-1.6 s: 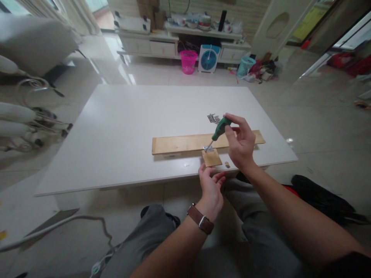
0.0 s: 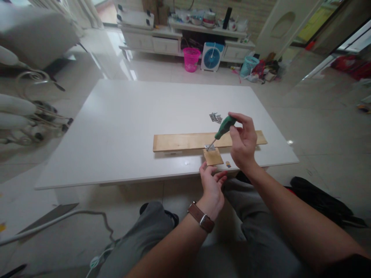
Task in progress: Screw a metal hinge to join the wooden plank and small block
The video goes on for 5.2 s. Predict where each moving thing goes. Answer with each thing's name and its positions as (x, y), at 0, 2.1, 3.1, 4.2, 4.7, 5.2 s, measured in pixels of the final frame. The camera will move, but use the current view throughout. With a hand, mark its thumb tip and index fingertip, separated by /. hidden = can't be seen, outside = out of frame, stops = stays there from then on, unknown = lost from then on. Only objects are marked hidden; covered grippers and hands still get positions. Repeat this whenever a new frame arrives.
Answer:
green-handled screwdriver: (222, 129) (221, 133) (219, 132) (220, 133) (218, 133) (218, 137)
right hand: (230, 127)/(230, 116) (223, 123)/(234, 120) (230, 128)/(229, 117) (229, 129)/(227, 117) (226, 129)/(226, 119) (221, 131)/(225, 121)

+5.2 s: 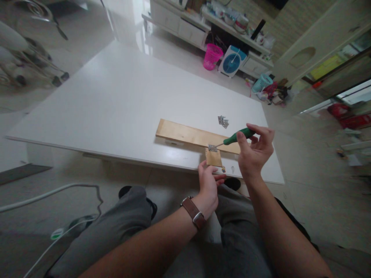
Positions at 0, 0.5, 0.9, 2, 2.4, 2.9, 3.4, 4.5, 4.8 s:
right hand: (238, 133)/(245, 124) (242, 133)/(247, 120) (242, 133)/(246, 121) (246, 133)/(245, 120) (245, 133)/(246, 121) (238, 132)/(247, 127) (242, 132)/(247, 126) (245, 132)/(246, 121) (241, 132)/(244, 123)

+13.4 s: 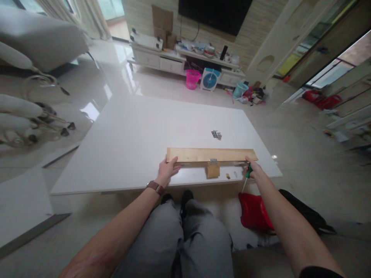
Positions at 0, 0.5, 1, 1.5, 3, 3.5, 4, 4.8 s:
green-handled screwdriver: (248, 175) (238, 173) (238, 173) (237, 172) (197, 181) (202, 180) (199, 149) (113, 192)
wooden plank with hinged small block: (212, 155) (200, 154) (200, 154) (200, 156) (143, 162) (137, 164) stops
left hand: (178, 156)/(175, 157) (179, 165)/(176, 163) (183, 165)/(190, 148) (164, 165)/(172, 153) (92, 204)/(101, 173) unknown
right hand: (245, 157)/(244, 159) (234, 156)/(234, 159) unknown

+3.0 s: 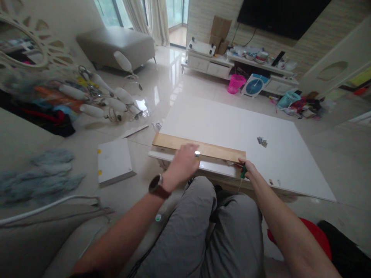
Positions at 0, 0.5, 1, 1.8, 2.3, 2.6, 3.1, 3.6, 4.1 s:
green-handled screwdriver: (242, 175) (248, 175) (254, 148) (205, 160) (201, 193) (154, 181) (106, 189) (117, 199) (131, 194)
right hand: (239, 156)/(237, 158) (242, 157)/(242, 161) (247, 150)/(248, 151) (199, 161)/(202, 160) (193, 192)/(199, 190) (148, 179)/(150, 178) (60, 177)/(67, 179) (103, 192)/(117, 188) (119, 198)/(125, 194)

